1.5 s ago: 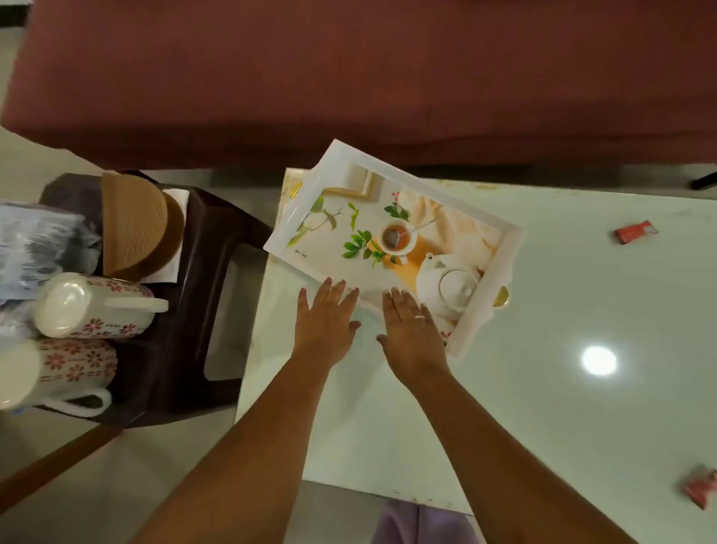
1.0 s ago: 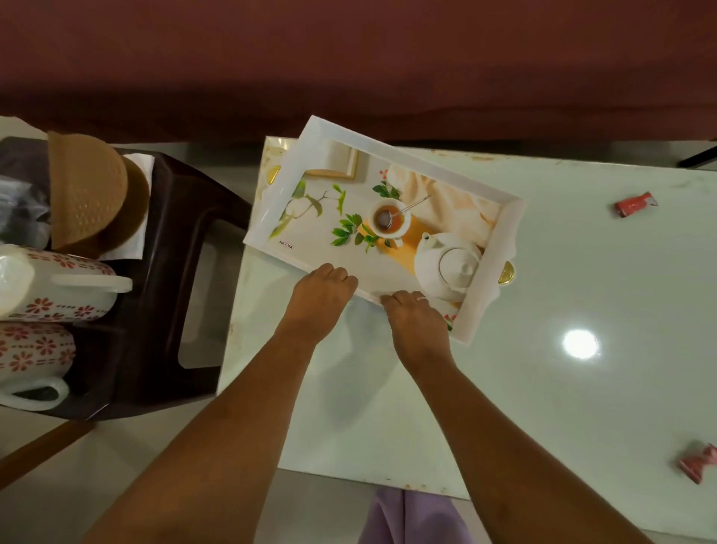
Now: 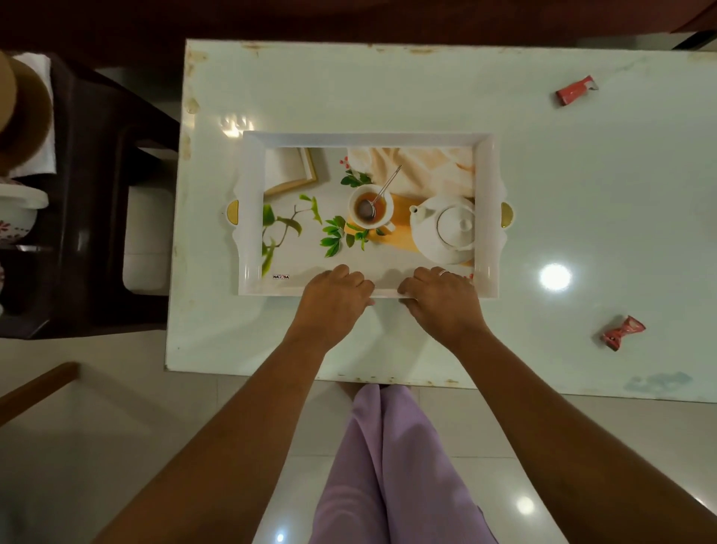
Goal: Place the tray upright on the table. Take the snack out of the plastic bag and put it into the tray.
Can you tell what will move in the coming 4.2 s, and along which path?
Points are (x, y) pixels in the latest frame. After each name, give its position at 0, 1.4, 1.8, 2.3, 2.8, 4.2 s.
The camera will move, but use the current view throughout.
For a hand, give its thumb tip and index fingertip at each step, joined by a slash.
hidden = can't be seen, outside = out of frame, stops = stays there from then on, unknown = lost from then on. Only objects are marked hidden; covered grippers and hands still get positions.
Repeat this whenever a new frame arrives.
left hand: (366, 301)/(358, 289) (277, 220)/(223, 204) (185, 188)/(179, 212) outside outside unknown
right hand: (402, 301)/(407, 291) (457, 240)/(499, 201) (278, 197)/(273, 189) outside outside outside

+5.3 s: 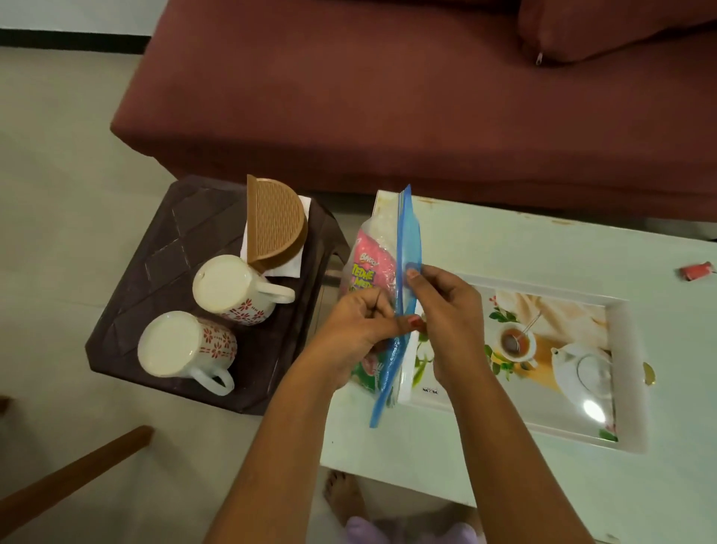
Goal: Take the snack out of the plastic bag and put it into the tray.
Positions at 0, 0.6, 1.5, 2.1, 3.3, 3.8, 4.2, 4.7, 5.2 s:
clear zip bag with blue seal: (379, 303) (374, 343) (382, 361) (387, 371) (395, 363) (393, 346) (398, 328) (397, 300) (393, 288)
green Soya Sticks packet: (367, 372) (359, 374) (379, 390) (387, 409) hidden (396, 386) (407, 374) (422, 360) (396, 323)
pink Tedhe Medhe packet: (370, 273) hidden hidden hidden hidden (407, 297) (418, 296) (425, 293) (419, 292)
left hand: (417, 321)/(391, 324) (414, 236)/(405, 253) (417, 256)/(417, 274) (423, 256)/(414, 263) (422, 255)/(407, 257) (395, 292)/(396, 303) (409, 274)/(401, 289) (375, 278)/(377, 306) (359, 320)/(353, 337)
right hand: (411, 267)/(405, 263) (398, 263)/(402, 267) (426, 246)/(420, 269) (424, 249)/(428, 260) (441, 260)/(444, 282) (458, 289)/(460, 303) (422, 321)/(427, 347) (468, 289)/(477, 319) (487, 307)/(496, 322)

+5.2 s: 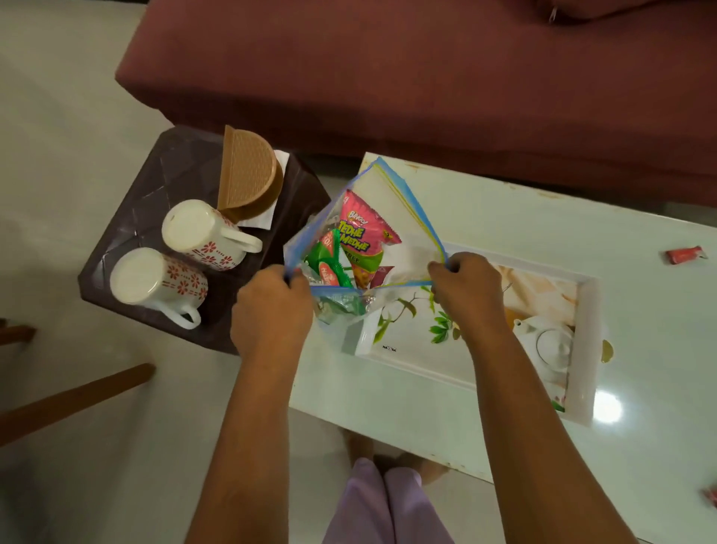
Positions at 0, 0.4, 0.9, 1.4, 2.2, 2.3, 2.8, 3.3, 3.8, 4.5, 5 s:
clear zip bag with blue seal: (358, 247) (356, 241) (373, 250) (386, 239) (432, 265) (433, 265) (436, 264) (429, 243) (396, 255) (419, 260) (431, 266)
green Soya Sticks packet: (326, 267) (333, 276) (346, 300) (489, 236) (579, 314) (578, 311) (585, 302) (579, 301) stops
pink Tedhe Medhe packet: (361, 243) (358, 244) (368, 242) (396, 233) (440, 248) (442, 248) (445, 246) (440, 237) (404, 249) (580, 326) (578, 370)
pink Tedhe Medhe packet: hidden hidden hidden hidden (394, 285) (396, 285) (399, 282) hidden hidden (376, 280) (386, 286)
pink Tedhe Medhe packet: hidden hidden hidden (340, 236) (397, 240) (399, 239) (401, 237) (385, 233) (355, 231) (377, 239) (391, 245)
left hand: (298, 264)/(297, 282) (323, 246)/(324, 269) (332, 265)/(343, 284) (388, 239)/(386, 261) (468, 261)/(462, 281) (471, 262)/(465, 281) (470, 256)/(467, 277) (425, 236)/(427, 254) (406, 241)/(411, 255) (443, 256)/(439, 275) (454, 261)/(449, 280)
right hand: (429, 264)/(432, 278) (414, 219)/(434, 200) (337, 269)/(342, 264) (507, 221)/(512, 207) (613, 301)/(647, 284) (601, 298)/(653, 274) (526, 315)/(556, 284) (484, 236)/(479, 217) (383, 257)/(394, 263) (591, 334)/(590, 329) (589, 371)/(597, 374)

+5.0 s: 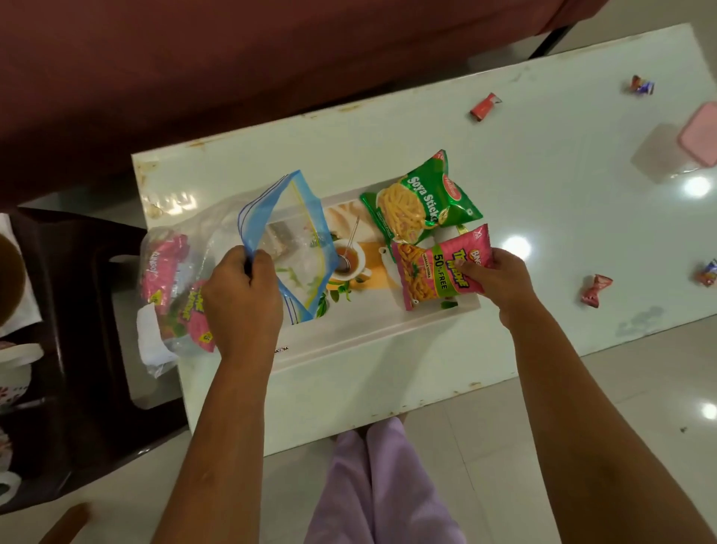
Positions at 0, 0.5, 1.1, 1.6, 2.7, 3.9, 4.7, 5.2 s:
clear zip bag with blue seal: (235, 264) (200, 267) (154, 309) (160, 288) (179, 261) (206, 267) (219, 269) (229, 269)
pink Tedhe Medhe packet: (193, 317) (164, 334) (129, 354) hidden (354, 239) (356, 250) (360, 238) (366, 222)
pink Tedhe Medhe packet: (165, 270) (130, 280) (78, 309) (96, 293) (109, 273) (142, 277) (156, 279) (169, 276)
left hand: (255, 244)/(267, 265) (197, 265)/(215, 287) (170, 294)/(180, 322) (171, 285)/(186, 296) (163, 256)/(175, 273) (210, 269)/(231, 287) (224, 274)/(241, 284) (238, 271)/(253, 280)
right hand: (453, 263)/(463, 259) (246, 270)/(236, 236) (149, 296)/(119, 324) (194, 288)/(195, 280) (363, 221)/(346, 217) (366, 277)/(364, 219) (349, 275)/(346, 204) (393, 230)/(362, 189)

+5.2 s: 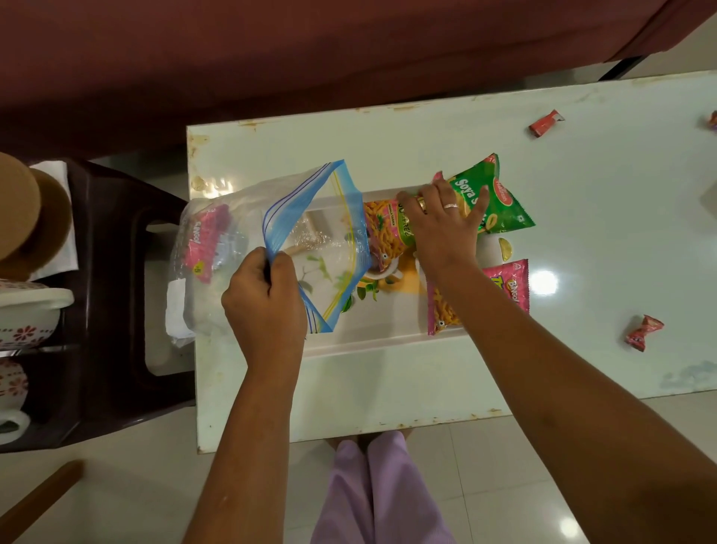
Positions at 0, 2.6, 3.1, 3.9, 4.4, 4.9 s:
clear zip bag with blue seal: (267, 243) (226, 299) (232, 290) (190, 210) (222, 220) (224, 228)
pink Tedhe Medhe packet: (207, 240) (152, 302) (210, 254) (286, 193) (391, 248) (408, 285)
left hand: (275, 247)/(288, 258) (244, 307)/(260, 331) (246, 303)/(265, 323) (213, 229)/(231, 251) (254, 233)/(262, 261) (261, 242)/(267, 269)

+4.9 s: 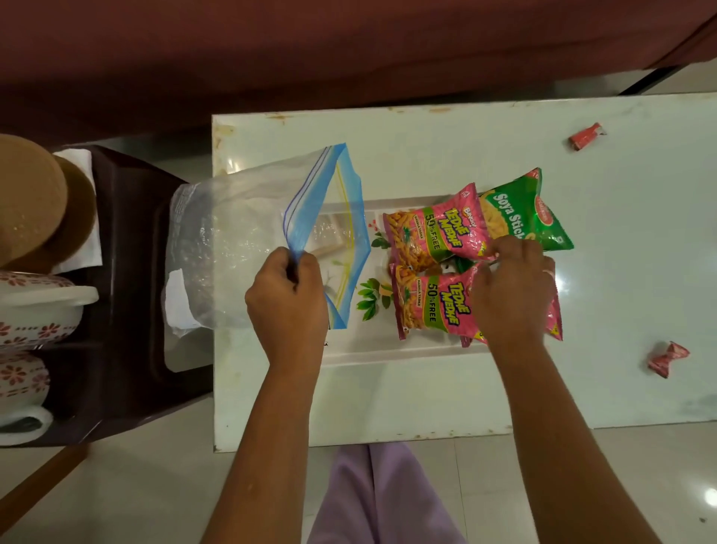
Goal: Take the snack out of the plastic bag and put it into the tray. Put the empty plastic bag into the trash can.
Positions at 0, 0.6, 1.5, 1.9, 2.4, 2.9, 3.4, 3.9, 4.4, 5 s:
clear zip bag with blue seal: (263, 239) (258, 249) (214, 268) (254, 281) hidden hidden hidden hidden hidden outside
pink Tedhe Medhe packet: (439, 301) (445, 306) (451, 310) stops
left hand: (298, 253)/(305, 284) (293, 263)/(298, 294) (265, 267)/(258, 306) (295, 373)/(237, 371) unknown
right hand: (466, 268)/(473, 251) (393, 345)/(396, 289) (328, 315)/(325, 268) (273, 315)/(254, 282) unknown

